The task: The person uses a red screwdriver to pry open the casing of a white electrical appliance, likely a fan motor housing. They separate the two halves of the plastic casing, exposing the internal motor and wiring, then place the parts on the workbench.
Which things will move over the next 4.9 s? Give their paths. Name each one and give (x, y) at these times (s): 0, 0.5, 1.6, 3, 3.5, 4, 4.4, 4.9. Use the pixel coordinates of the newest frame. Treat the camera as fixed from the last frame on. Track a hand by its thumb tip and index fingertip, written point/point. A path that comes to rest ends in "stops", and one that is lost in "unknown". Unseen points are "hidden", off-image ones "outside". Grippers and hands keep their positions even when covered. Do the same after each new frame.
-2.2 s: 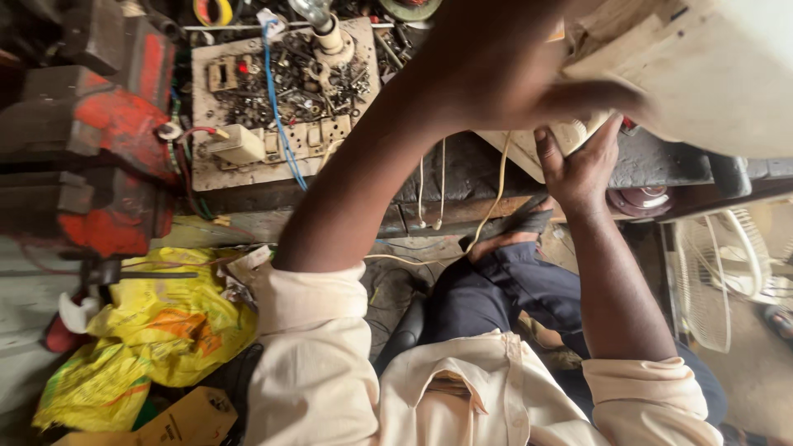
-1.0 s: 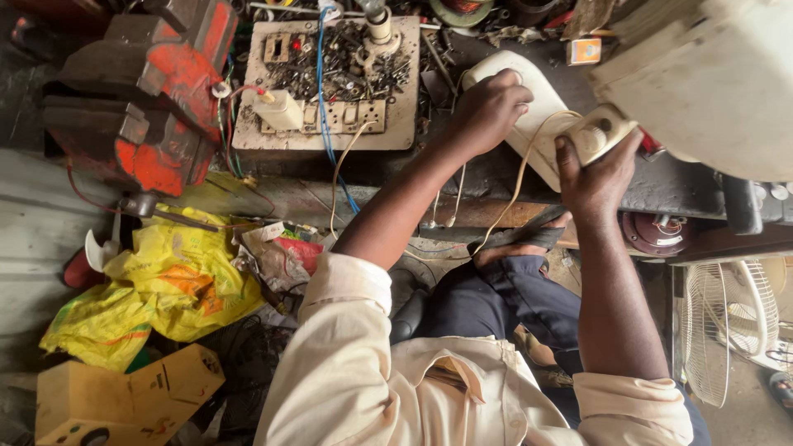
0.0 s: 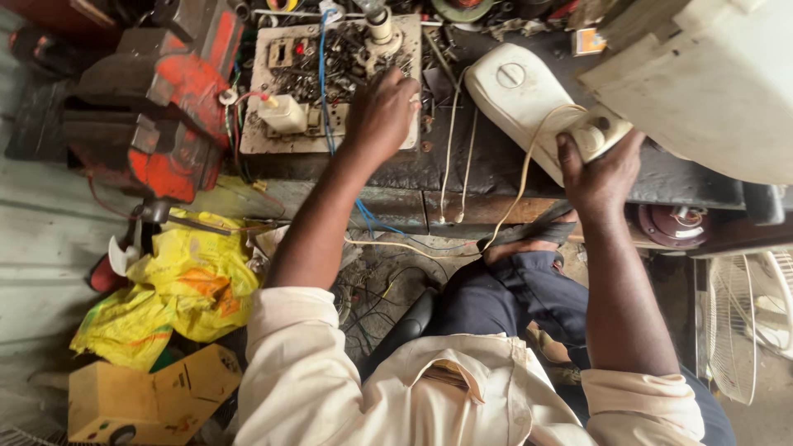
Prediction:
white plastic fan body with motor housing: (706, 87) (667, 87) (712, 115) outside outside outside outside (777, 112)
red-handled flat screwdriver: (661, 138) (661, 138) hidden hidden hidden hidden hidden (725, 120)
left hand: (414, 104)/(411, 101) (394, 121)/(380, 102) (403, 139)/(400, 95) outside outside outside outside outside
right hand: (564, 139)/(629, 118) (573, 145)/(635, 111) (553, 147)/(597, 131) (719, 218)/outside (696, 247)/outside (690, 153)/(677, 138) (697, 154)/(702, 140) (696, 158)/(715, 132)

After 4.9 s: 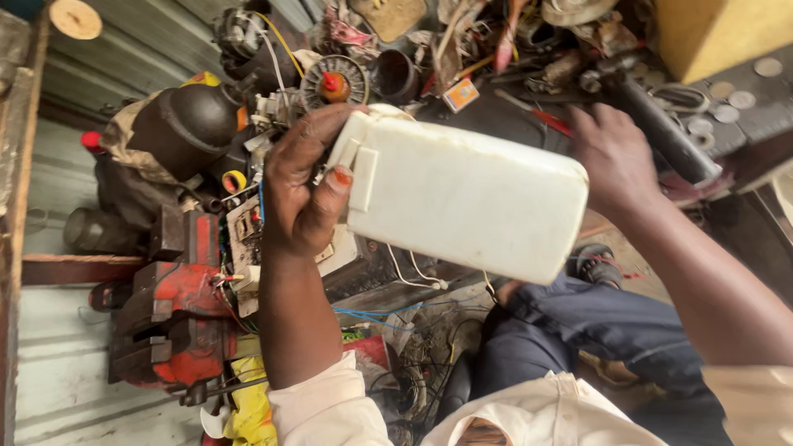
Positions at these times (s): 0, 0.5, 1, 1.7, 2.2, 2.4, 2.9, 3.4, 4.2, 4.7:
white plastic fan body with motor housing: (461, 196) (433, 227) (418, 236) (430, 232) (430, 231) (427, 229) (424, 230) (433, 225) (431, 231) (423, 232)
red-handled flat screwdriver: (549, 120) (575, 162) (488, 182) (488, 172) (491, 110) (484, 91) (491, 138) (479, 171) (492, 120) (504, 128)
left hand: (344, 173)/(358, 119) (318, 208)/(334, 142) (317, 215)/(331, 155) (343, 214)/(346, 152) (341, 210)/(342, 142) (348, 208)/(342, 139) (356, 217)/(346, 141) (357, 208)/(351, 135) (360, 219)/(352, 132) (353, 221)/(351, 137)
right hand: (570, 146)/(571, 114) (620, 199)/(621, 165) (543, 201)/(526, 157) (538, 196)/(519, 154) (526, 104)/(495, 69) (513, 71)/(477, 38) (543, 157)/(500, 112) (535, 214)/(501, 161) (537, 136)/(510, 110) (546, 138)/(522, 113)

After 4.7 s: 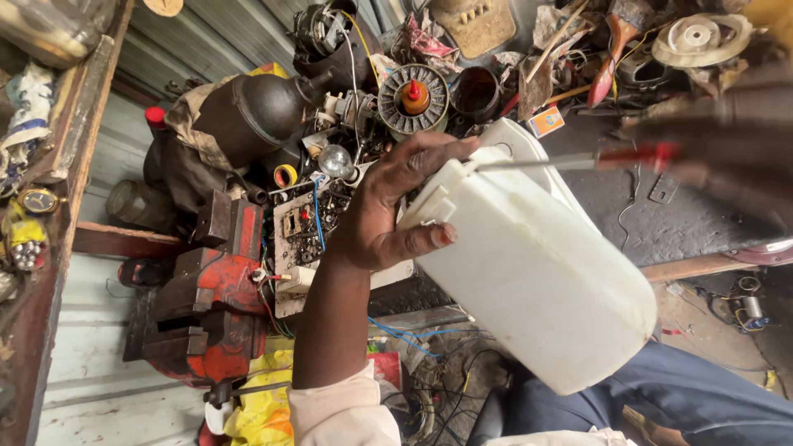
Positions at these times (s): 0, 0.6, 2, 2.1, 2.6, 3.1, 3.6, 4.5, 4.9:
white plastic fan body with motor housing: (533, 270) (533, 273) (534, 273) (536, 270) (542, 270) (495, 281) (510, 275) (522, 279) (535, 279)
red-handled flat screwdriver: (612, 159) (607, 182) (585, 186) (587, 176) (590, 182) (574, 220) (582, 219) (604, 212) (616, 192)
left hand: (455, 244)/(466, 154) (458, 242)/(469, 152) (459, 238)/(468, 147) (461, 240)/(468, 146) (457, 250)/(468, 151) (408, 258)/(433, 170) (426, 251)/(443, 168) (434, 252)/(452, 167) (439, 249)/(463, 171)
right hand: (663, 177)/(637, 145) (645, 260)/(603, 194) (642, 245)/(594, 190) (652, 234)/(607, 188) (643, 217)/(590, 181) (599, 255)/(565, 199) (602, 260)/(585, 210) (647, 264)/(619, 215) (647, 230)/(621, 193)

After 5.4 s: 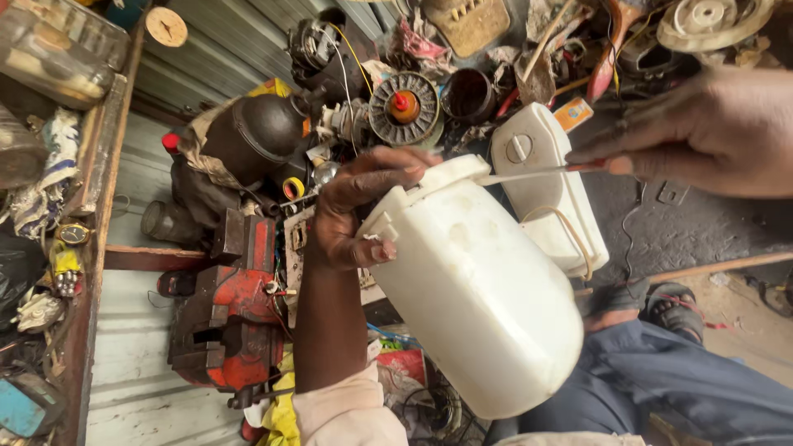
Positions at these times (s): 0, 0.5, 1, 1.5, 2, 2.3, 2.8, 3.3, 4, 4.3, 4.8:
white plastic fan body with motor housing: (475, 287) (496, 283) (504, 278) (507, 286) (512, 274) (515, 288) (518, 276) (520, 267) (519, 265) (526, 273) (525, 279)
red-handled flat screwdriver: (580, 167) (662, 203) (585, 211) (621, 195) (644, 133) (663, 105) (646, 74) (600, 197) (586, 190) (595, 181) (633, 133)
left hand: (389, 253)/(412, 182) (415, 236)/(432, 172) (430, 229)/(453, 158) (441, 223)/(458, 149) (443, 226)/(452, 148) (450, 239)/(456, 156) (449, 250)/(461, 160) (452, 236)/(461, 151) (449, 231)/(454, 152) (456, 234)/(457, 156) (456, 243)/(458, 159)
right hand: (614, 175)/(573, 160) (686, 238)/(669, 201) (623, 248)/(603, 211) (633, 217)/(632, 210) (648, 140)/(634, 103) (656, 83)/(629, 62) (705, 75)/(661, 55) (645, 249)/(617, 185) (626, 246)/(590, 180) (638, 245)/(605, 170) (661, 169)/(650, 134)

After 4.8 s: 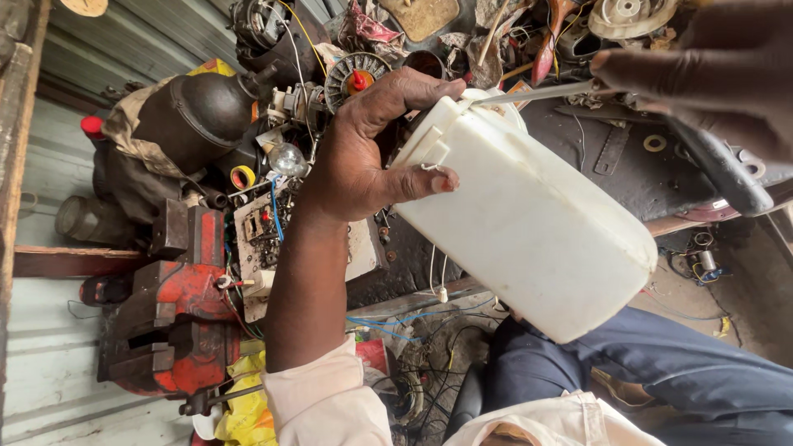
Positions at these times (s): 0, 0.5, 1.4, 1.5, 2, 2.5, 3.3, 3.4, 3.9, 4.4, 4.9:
white plastic fan body with motor housing: (523, 218) (515, 229) (516, 226) (517, 223) (515, 223) (523, 221) (533, 227) (536, 228) (528, 225) stops
red-handled flat screwdriver: (602, 85) (606, 47) (592, 173) (590, 169) (582, 171) (583, 169) (583, 147) (589, 134) (590, 135) (583, 150) (650, 154)
left hand: (454, 189)/(452, 104) (442, 202)/(449, 122) (431, 187)/(438, 118) (432, 183)/(440, 115) (426, 150)/(439, 106) (437, 146)/(446, 101) (447, 157)/(450, 106) (445, 158)/(449, 105) (440, 147)/(435, 97) (448, 159)/(440, 105) (456, 152)/(444, 100)
right hand: (627, 117)/(616, 87) (642, 71)/(614, 34) (624, 212)/(625, 160) (622, 205)/(624, 157) (631, 209)/(608, 158) (621, 190)/(586, 162) (610, 193)/(595, 133) (630, 178)/(609, 122) (612, 161)/(603, 117) (625, 202)/(597, 139) (672, 190)/(646, 130)

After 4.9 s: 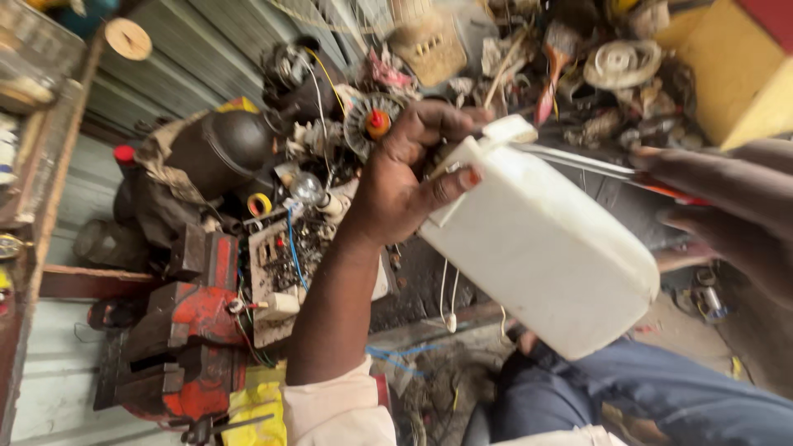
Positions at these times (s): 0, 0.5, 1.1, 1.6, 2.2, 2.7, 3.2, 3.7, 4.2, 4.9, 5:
white plastic fan body with motor housing: (540, 242) (543, 239) (547, 237) (549, 241) (548, 241) (545, 239) (549, 247) (544, 244) (540, 259) (548, 255) (555, 247)
red-handled flat screwdriver: (644, 181) (619, 163) (640, 153) (650, 152) (643, 139) (641, 88) (642, 59) (618, 36) (625, 161) (635, 359) (653, 351)
left hand: (476, 174)/(465, 132) (483, 177)/(461, 150) (485, 180)/(466, 147) (489, 184)/(467, 150) (486, 184)/(462, 159) (489, 162)/(460, 147) (490, 156)/(472, 147) (492, 151)/(472, 131) (490, 159)/(474, 139) (483, 155)/(465, 138) (479, 154)/(462, 136)
right hand: (667, 212)/(639, 161) (655, 186)/(615, 145) (651, 175)/(614, 129) (646, 174)/(621, 112) (616, 159)/(608, 76) (605, 176)/(616, 76) (595, 211)/(623, 88) (577, 278)/(633, 149) (562, 342)/(659, 224) (570, 335)/(651, 245) (587, 333)/(663, 226)

